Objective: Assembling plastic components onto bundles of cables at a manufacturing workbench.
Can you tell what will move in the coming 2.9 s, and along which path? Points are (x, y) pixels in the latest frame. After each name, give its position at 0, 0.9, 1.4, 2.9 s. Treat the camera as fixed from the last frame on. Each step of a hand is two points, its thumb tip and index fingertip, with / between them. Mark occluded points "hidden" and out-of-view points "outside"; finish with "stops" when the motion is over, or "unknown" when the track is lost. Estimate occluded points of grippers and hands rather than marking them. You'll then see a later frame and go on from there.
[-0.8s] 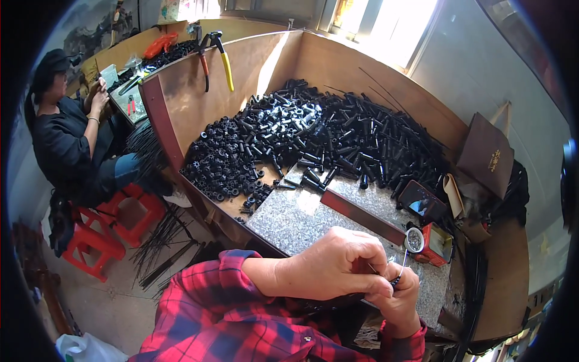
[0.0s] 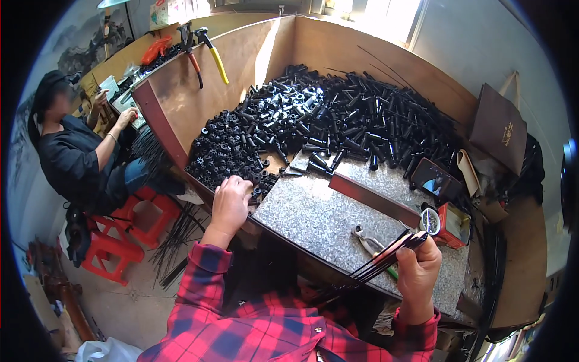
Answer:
bundle of black ribs threaded on wire: (375, 262) (368, 256) (366, 254) (373, 268)
small black plastic notched ring: hidden (359, 211) (376, 219) (380, 229)
left hand: (247, 195)/(247, 185) (354, 219)/(365, 201) (367, 229)/(381, 210) (375, 237)/(391, 215)
right hand: (398, 249)/(403, 247) (373, 245)/(374, 241) (371, 239)/(368, 236) (370, 242)/(359, 246)

